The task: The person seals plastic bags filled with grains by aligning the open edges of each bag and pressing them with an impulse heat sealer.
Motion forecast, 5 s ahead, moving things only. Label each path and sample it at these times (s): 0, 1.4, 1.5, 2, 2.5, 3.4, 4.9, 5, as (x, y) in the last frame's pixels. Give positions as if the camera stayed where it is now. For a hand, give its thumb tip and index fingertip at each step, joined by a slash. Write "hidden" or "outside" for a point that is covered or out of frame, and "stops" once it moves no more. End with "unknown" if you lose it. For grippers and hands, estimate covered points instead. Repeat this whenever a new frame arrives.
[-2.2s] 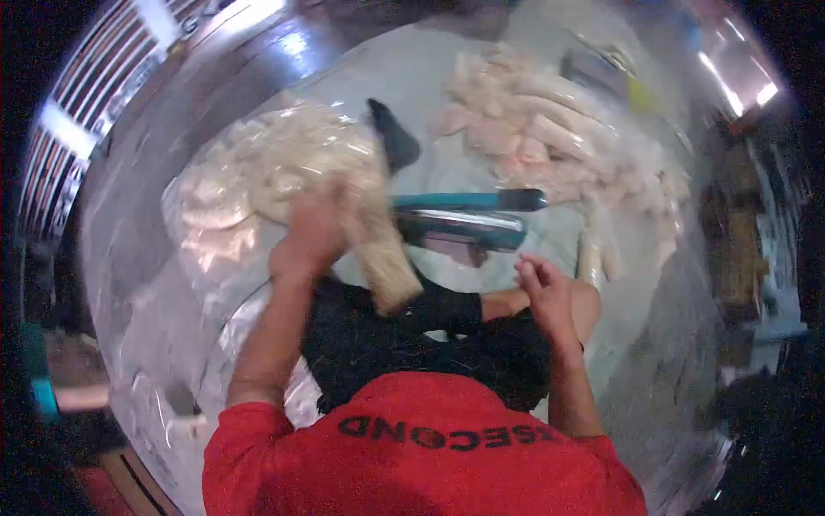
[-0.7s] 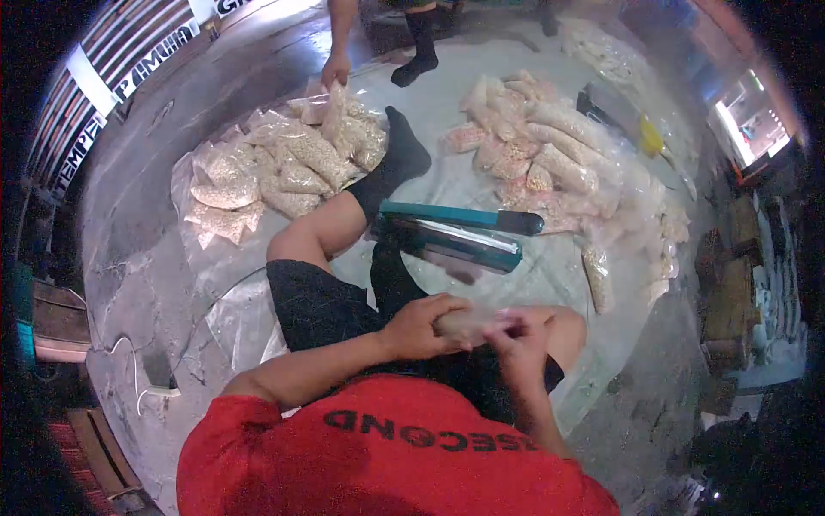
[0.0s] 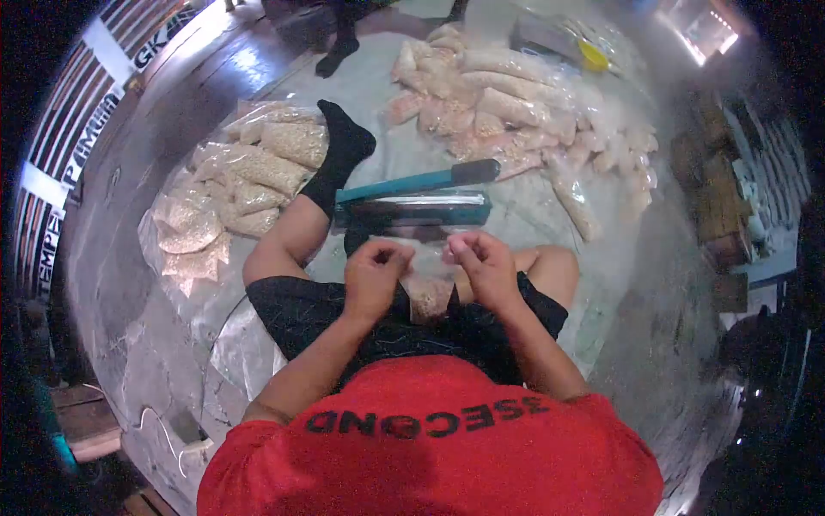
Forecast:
clear plastic bag of grains: (429, 286) (442, 275) (442, 274) (437, 270) (429, 264) stops
left hand: (412, 255)/(407, 255) (424, 228)/(427, 233) (425, 225)/(426, 229) (419, 215)/(415, 216) (412, 203)/(411, 208) (407, 209)/(414, 210) stops
right hand: (455, 242)/(449, 242) (470, 226)/(469, 223) (474, 222)/(468, 223) (468, 209)/(464, 206) (455, 206)/(453, 213) (449, 206)/(447, 211) (490, 177)/(501, 169) (468, 181)/(474, 167)

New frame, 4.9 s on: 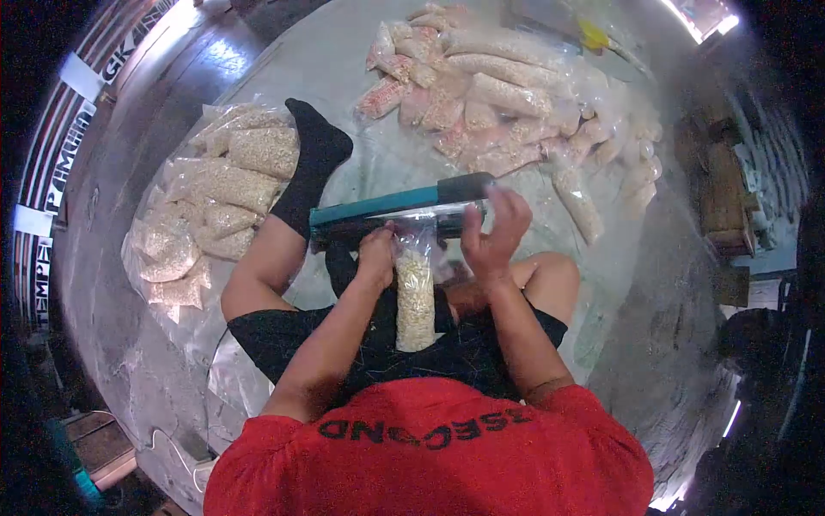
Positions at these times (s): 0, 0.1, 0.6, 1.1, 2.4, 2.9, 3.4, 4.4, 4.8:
clear plastic bag of grains: (415, 288) (414, 286) (412, 287) (409, 282) (411, 295) (372, 302) hidden hidden hidden
clear plastic bag of grains: (577, 204) (577, 204) (577, 204) (577, 204) (577, 204) (577, 204) (566, 181) (405, 321) (425, 328)
left hand: (392, 225)/(402, 227) (393, 224)/(403, 226) (395, 232)/(403, 232) (401, 241)/(406, 240) (420, 267)/(414, 268) (364, 293)/(348, 274) (260, 214)/(242, 203) (381, 321)/(381, 319) (392, 330)/(394, 324)
right hand: (484, 202)/(498, 191) (458, 205)/(465, 189) (452, 211)/(458, 200) (453, 212)/(455, 200) (505, 260)/(517, 238) (532, 223)/(536, 218) (577, 179)/(580, 171) (427, 324)/(424, 313) (450, 324)/(450, 316)

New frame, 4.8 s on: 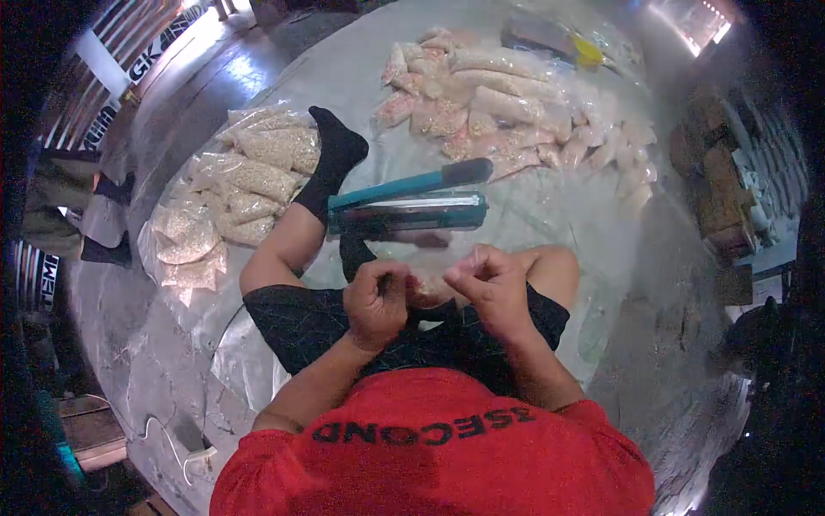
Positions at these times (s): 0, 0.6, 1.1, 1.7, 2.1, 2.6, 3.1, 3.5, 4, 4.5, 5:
left hand: (399, 267)/(401, 266) (399, 246)/(402, 243) (404, 219)/(405, 225) (402, 209)/(407, 211) (400, 210)/(409, 210) (406, 212)/(414, 211) (408, 213)/(413, 216) (406, 211)/(413, 215) (410, 217)/(417, 219) (415, 217)/(422, 218) (418, 223)/(431, 230)
right hand: (451, 269)/(451, 264) (452, 243)/(452, 236) (460, 212)/(454, 216) (445, 205)/(444, 207) (444, 202)/(446, 204) (443, 201)/(448, 202) (459, 175)/(469, 160) (461, 189)/(466, 180) (460, 195)/(463, 188) stops

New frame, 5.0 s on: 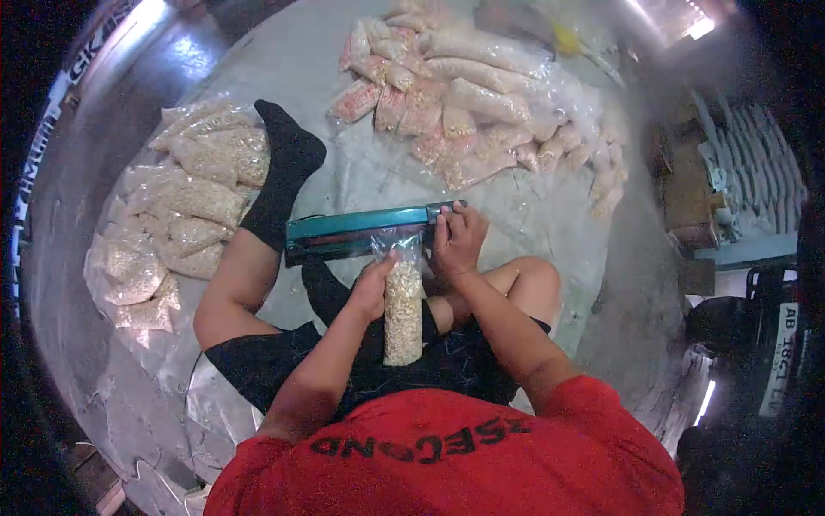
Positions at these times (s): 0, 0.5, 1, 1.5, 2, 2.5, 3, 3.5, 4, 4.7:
clear plastic bag of grains: (404, 303) (401, 305) (218, 227) hidden hidden hidden hidden hidden hidden hidden
clear plastic bag of grains: (480, 74) (480, 74) (480, 74) (474, 76) (622, 177) (408, 348) (417, 340) (414, 332) (399, 306) (396, 303)
left hand: (395, 252)/(408, 258) (415, 282)/(401, 270) (210, 223)/(177, 208) (330, 271)/(321, 256) (456, 329)/(448, 302) (399, 344)/(394, 342) (406, 323)/(400, 318) (396, 301)/(392, 296) (383, 241)/(385, 244) (374, 236)/(385, 232)
right hand: (441, 218)/(445, 208) (472, 262)/(491, 235) (521, 181)/(513, 188) (525, 84)/(524, 101) (628, 208)/(627, 203) (439, 331)/(442, 320) (469, 304)/(458, 296) (450, 284)/(446, 275) (425, 239)/(419, 242) (414, 226)/(412, 231)

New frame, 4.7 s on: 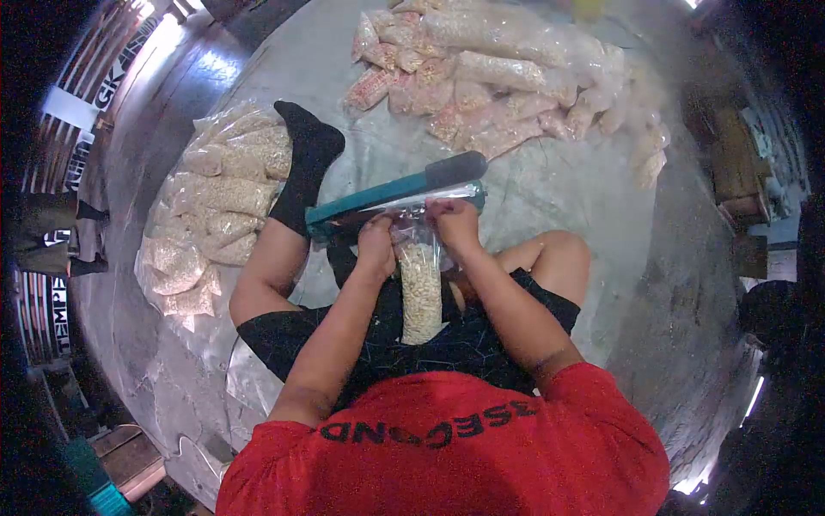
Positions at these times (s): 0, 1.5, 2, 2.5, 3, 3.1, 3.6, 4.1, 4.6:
teal impulse heat sealer: (394, 200) (422, 196) (420, 200) (423, 202) (394, 202) stops
clear plastic bag of grains: (420, 281) (417, 282) (416, 284) (426, 310) (415, 306) (400, 305) (370, 298) (410, 284) (416, 279)
left hand: (389, 215)/(400, 210) (391, 235)/(411, 236) (406, 241)/(420, 246) (441, 284)/(411, 260) (432, 316)/(403, 287) (421, 318)/(392, 289) (398, 308)/(362, 283) (430, 279)/(407, 252) (430, 271)/(406, 252)
right hand: (429, 202)/(429, 208) (465, 191)/(469, 183) (467, 190)/(474, 187) (452, 224)/(485, 182) (449, 284)/(453, 261) (432, 311)/(429, 286) (406, 352)/(402, 322) (421, 318)/(438, 313) (440, 286)/(457, 284)

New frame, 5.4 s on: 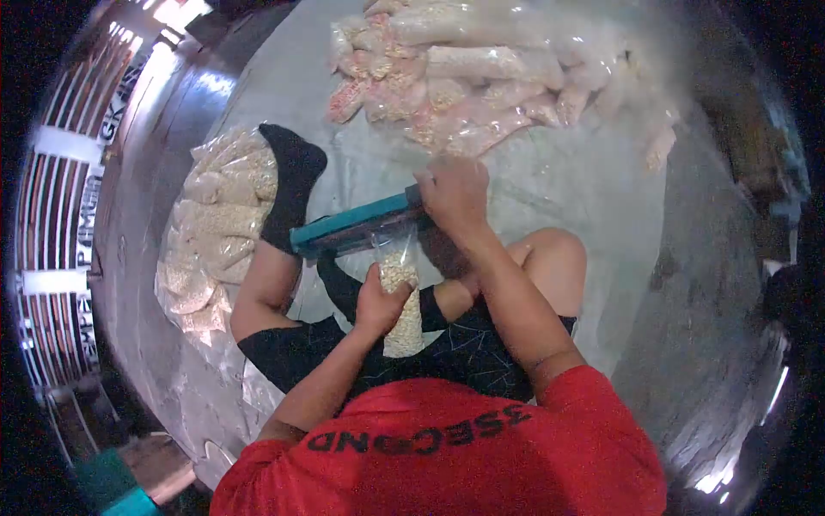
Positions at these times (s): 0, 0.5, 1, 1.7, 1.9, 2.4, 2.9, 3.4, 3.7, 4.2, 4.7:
clear plastic bag of grains: (400, 293) (419, 296) (411, 306) (401, 310) (406, 299) (391, 315) (352, 362) (283, 305) (200, 212) hidden hidden
clear plastic bag of grains: (474, 63) (474, 63) (474, 63) (474, 63) (474, 63) (474, 63) (474, 63) (474, 63) (474, 63) (474, 63) (490, 75)
left hand: (410, 284)/(389, 266) (428, 281)/(415, 264) (419, 282)/(406, 262) (410, 285)/(399, 271) (412, 284)/(398, 270) (404, 334)/(378, 304) (325, 311)/(345, 309) (242, 271)/(235, 265) (191, 225)/(184, 215) (350, 328)/(347, 319) (387, 330)/(381, 315)
right hand: (418, 176)/(433, 171) (443, 177)/(454, 158) (449, 178)/(460, 156) (417, 186)/(426, 153) (475, 184)/(501, 157) (404, 363)/(405, 318) (355, 398)/(359, 385) (399, 367)/(396, 352) (494, 154)/(493, 159) (520, 69)/(558, 58) (566, 94)/(568, 86)

